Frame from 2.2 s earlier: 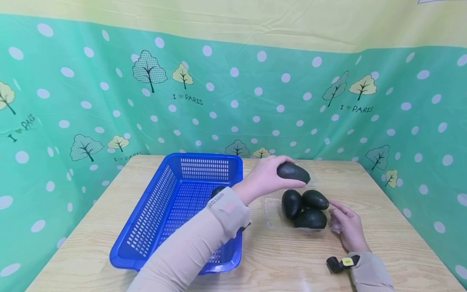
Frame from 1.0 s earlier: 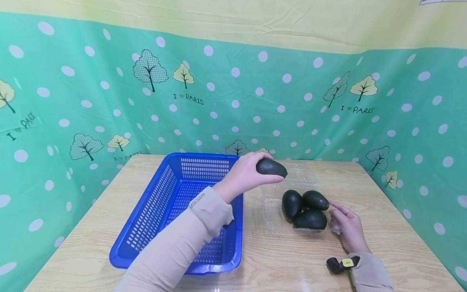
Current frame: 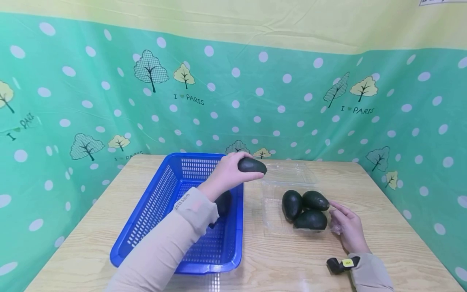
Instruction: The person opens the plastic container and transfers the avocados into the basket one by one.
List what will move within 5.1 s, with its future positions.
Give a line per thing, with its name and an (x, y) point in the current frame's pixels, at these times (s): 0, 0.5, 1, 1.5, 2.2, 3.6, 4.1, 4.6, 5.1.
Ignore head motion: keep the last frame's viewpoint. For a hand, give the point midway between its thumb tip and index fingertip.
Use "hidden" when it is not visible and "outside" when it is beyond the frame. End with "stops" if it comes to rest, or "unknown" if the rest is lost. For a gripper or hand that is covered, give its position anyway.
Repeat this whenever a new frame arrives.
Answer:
dark green avocado: (252, 166) (243, 166) (238, 167) (231, 168) (220, 170) (212, 179) (210, 181) stops
left hand: (256, 167) (247, 166) (240, 167) (232, 167) (221, 170) (211, 179) (209, 179) (209, 182) (211, 179)

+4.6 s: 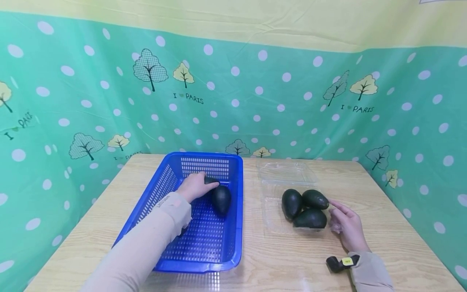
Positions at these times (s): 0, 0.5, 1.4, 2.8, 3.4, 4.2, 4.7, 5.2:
left hand: (209, 181) (211, 178) (221, 164) (252, 154) (267, 153) (281, 162) (287, 171) (292, 177)

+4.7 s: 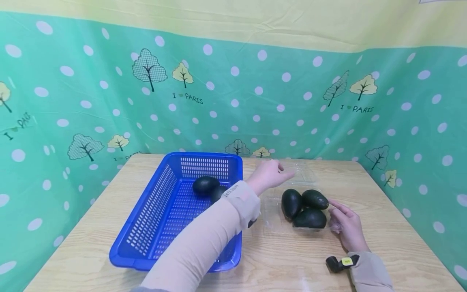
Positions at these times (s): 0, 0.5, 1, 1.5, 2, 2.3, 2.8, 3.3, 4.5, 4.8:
dark green avocado: (291, 204) (291, 204) (291, 204) (291, 204) (295, 202) (295, 201) (294, 201) (294, 200) (293, 185) (294, 181)
left hand: (287, 172) (292, 177) (296, 190) (296, 197) (297, 199) (296, 201) (295, 199) (295, 199) (296, 179) (297, 175)

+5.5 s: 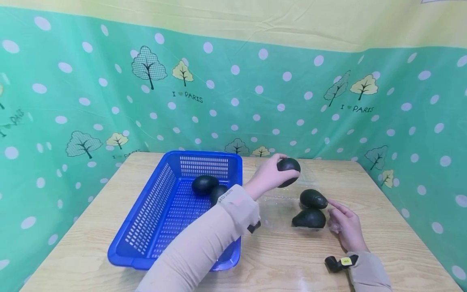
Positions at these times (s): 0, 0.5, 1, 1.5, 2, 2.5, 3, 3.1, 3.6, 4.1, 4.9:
dark green avocado: (288, 171) (279, 167) (268, 164) (257, 165) (251, 166) (243, 167) (238, 169) (236, 169) (232, 171) (228, 172) (219, 178)
left hand: (292, 164) (283, 159) (271, 156) (262, 158) (254, 159) (247, 161) (241, 163) (239, 163) (234, 164) (230, 168) (220, 175)

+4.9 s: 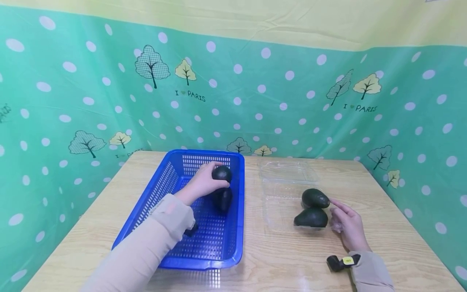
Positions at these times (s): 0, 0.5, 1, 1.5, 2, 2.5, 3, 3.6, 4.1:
dark green avocado: (221, 177) (216, 180) (211, 182) (204, 187) (201, 191) (198, 194) stops
left hand: (222, 174) (217, 178) (211, 180) (206, 184) (204, 188) (203, 191) stops

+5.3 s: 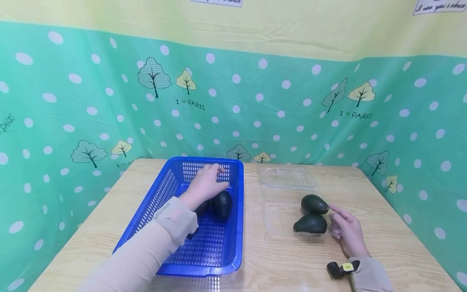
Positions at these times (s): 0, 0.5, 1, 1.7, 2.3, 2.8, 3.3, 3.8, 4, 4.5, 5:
left hand: (224, 178) (237, 170) (246, 168) (263, 167) (277, 170) (287, 174) (293, 180) (300, 190) (302, 193) (304, 199) (307, 204)

